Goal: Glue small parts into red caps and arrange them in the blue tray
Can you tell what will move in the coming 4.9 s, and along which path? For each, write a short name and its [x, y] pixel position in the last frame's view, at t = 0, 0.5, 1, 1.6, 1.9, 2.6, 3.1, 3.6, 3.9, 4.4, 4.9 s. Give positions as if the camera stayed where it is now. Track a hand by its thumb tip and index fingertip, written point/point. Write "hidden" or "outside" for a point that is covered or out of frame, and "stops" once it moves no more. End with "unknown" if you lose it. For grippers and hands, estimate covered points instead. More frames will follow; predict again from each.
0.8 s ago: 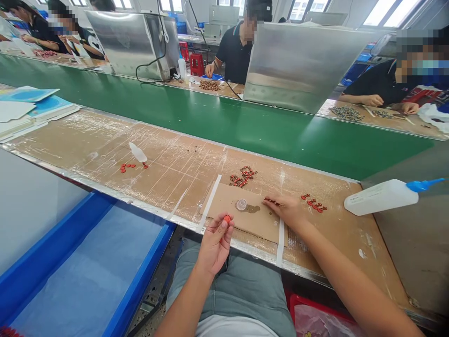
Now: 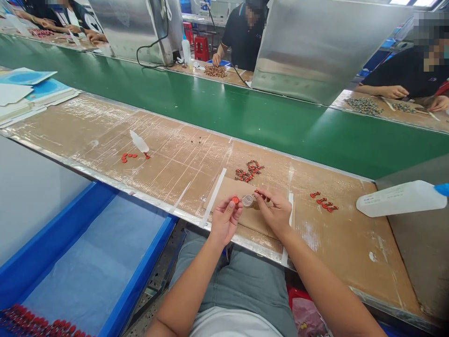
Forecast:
round red cap: [235, 200] [235, 202] [236, 202] [237, 203] [242, 210] [246, 222] [245, 222] [245, 222] [244, 223] [249, 225] [257, 227]
small red and metal part: [257, 192] [254, 194] [253, 194] [256, 195] [264, 205] [258, 220] [255, 220] [254, 221] [253, 222] [257, 225] [267, 226]
left hand: [234, 202]/[234, 197] [234, 203]/[234, 199] [234, 204]/[234, 199] [234, 204]/[234, 200] [238, 210]/[241, 208] [244, 223]/[249, 219] [244, 222]/[247, 219] [244, 224]/[247, 220] [245, 225]/[246, 220] [250, 229]/[249, 221] [258, 229]/[253, 225]
right hand: [258, 196]/[257, 190] [255, 197]/[254, 193] [254, 198]/[252, 194] [258, 195]/[260, 192] [263, 209]/[266, 203] [258, 226]/[263, 218] [255, 226]/[261, 218] [254, 227]/[259, 220] [254, 228]/[257, 221] [258, 233]/[262, 227] [264, 232]/[270, 226]

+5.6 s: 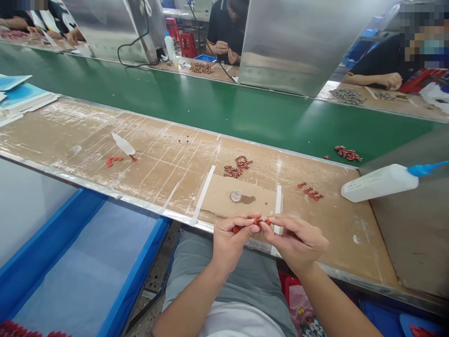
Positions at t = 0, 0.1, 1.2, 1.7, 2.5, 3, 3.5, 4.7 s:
round red cap: [256, 220] [259, 221] [284, 224] [329, 206] [324, 204] stops
small red and metal part: [266, 222] [269, 223] [300, 224] [337, 205] [330, 202] stops
bunch of small red and metal parts: [348, 154] [348, 154] [348, 154] [348, 154] [348, 154] [303, 139] [276, 137] [254, 151]
round red cap: hidden hidden hidden hidden [219, 220] [171, 195] hidden [172, 192]
left hand: [258, 228]/[254, 223] [261, 229]/[256, 224] [293, 235]/[288, 224] [279, 226]/[275, 219] [218, 204]/[222, 206] [165, 186]/[167, 187] unknown
right hand: [263, 225]/[269, 221] [265, 226]/[272, 223] [295, 228]/[304, 223] [338, 206]/[339, 205] [363, 183]/[357, 177] [308, 130]/[313, 135] [277, 134]/[273, 138] [255, 155]/[252, 146]

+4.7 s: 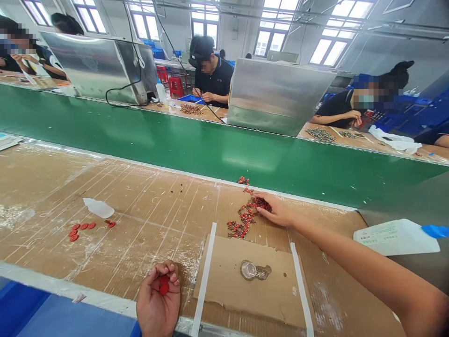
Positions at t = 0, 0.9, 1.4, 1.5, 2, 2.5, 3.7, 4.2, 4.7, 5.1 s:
bunch of small red and metal parts: [259, 203] [252, 211] [248, 216] [251, 213] stops
round red cap: [163, 285] [163, 285] [163, 285] [168, 290] outside hidden hidden hidden hidden [152, 334]
round red cap: hidden hidden [163, 294] [168, 300] outside hidden hidden hidden hidden hidden
left hand: [160, 270]/[162, 275] [160, 268]/[163, 273] [149, 273]/[166, 254] [153, 275]/[171, 253] [205, 326]/[227, 298] outside/[238, 328] [144, 262]/[145, 255] [107, 226]/[104, 230] unknown
right hand: [259, 207]/[254, 195] [242, 194]/[239, 190] [237, 203]/[229, 192] [238, 205]/[229, 196] outside outside [269, 232]/[264, 227] [268, 231]/[266, 223] [269, 231]/[268, 224] [277, 273]/[273, 264]

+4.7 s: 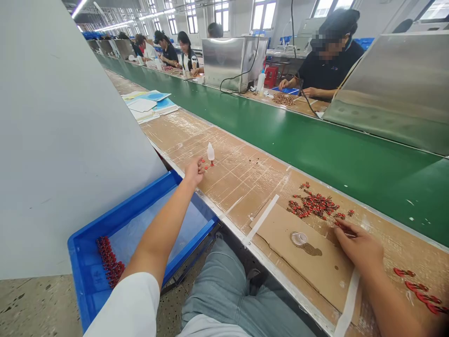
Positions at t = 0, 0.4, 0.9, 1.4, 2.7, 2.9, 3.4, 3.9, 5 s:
round red cap: hidden [240, 213] [278, 251] [299, 260] [283, 247] [284, 247] [282, 243] [281, 229] [279, 228]
small red and metal part: hidden hidden hidden hidden [333, 242] [334, 243] [322, 238] [312, 238] [323, 237]
right hand: [336, 228]/[336, 223] [339, 239]/[337, 233] [284, 258]/[276, 248] [307, 260]/[302, 269] [333, 245]/[329, 239] [332, 246]/[329, 240] [323, 243]/[325, 236] [314, 242]/[315, 234] [326, 241]/[329, 236]

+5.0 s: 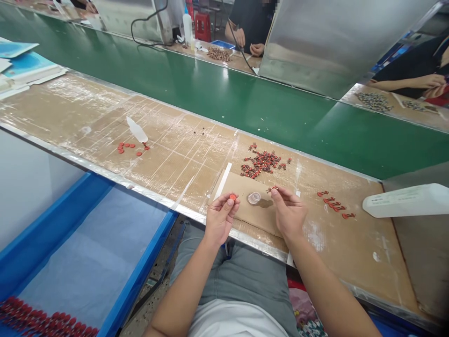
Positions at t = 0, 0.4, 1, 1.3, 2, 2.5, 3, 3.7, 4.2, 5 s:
round red cap: [232, 197] [254, 215] [257, 224] [257, 224] [257, 225] [260, 227] [263, 231] [268, 228] [278, 229] [286, 229]
small red and metal part: [271, 189] [282, 205] [271, 226] [269, 226] [268, 227] [271, 231] [276, 233] [279, 232] [291, 234] [300, 234]
round red cap: hidden hidden hidden hidden hidden hidden [245, 240] [250, 241] [259, 244] [267, 242]
left hand: [233, 201]/[231, 195] [254, 219]/[253, 210] [257, 230]/[254, 218] [257, 230]/[254, 218] [258, 231]/[254, 220] [262, 235]/[258, 224] [267, 239]/[259, 225] [270, 235]/[266, 230] [282, 241]/[277, 235] [292, 240]/[286, 235]
right hand: [273, 192]/[275, 187] [284, 210]/[285, 204] [271, 234]/[278, 228] [269, 234]/[276, 229] [268, 234]/[273, 228] [270, 237]/[275, 232] [272, 239]/[281, 233] [274, 237]/[283, 235] [283, 237]/[294, 235] [292, 236]/[301, 233]

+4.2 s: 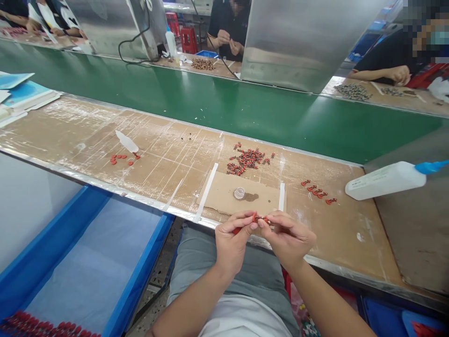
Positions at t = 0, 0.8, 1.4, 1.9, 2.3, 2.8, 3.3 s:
round red cap: [255, 216] [263, 216] [316, 215] [341, 217] [337, 212] stops
small red and metal part: [265, 219] [274, 219] [325, 215] [349, 217] [344, 211] stops
round red cap: [236, 230] [245, 229] [252, 229] [257, 227] [255, 226] [257, 223] [242, 228]
left hand: [257, 226]/[252, 221] [266, 224]/[262, 220] [236, 207]/[260, 204] [240, 207]/[265, 204] [243, 210]/[261, 204] [239, 207]/[262, 197] [225, 211]/[246, 200]
right hand: [260, 223]/[266, 219] [268, 221]/[275, 218] [319, 216]/[329, 212] [343, 217]/[351, 215] [342, 212]/[348, 210] [329, 221]/[337, 215] [244, 235]/[245, 217]

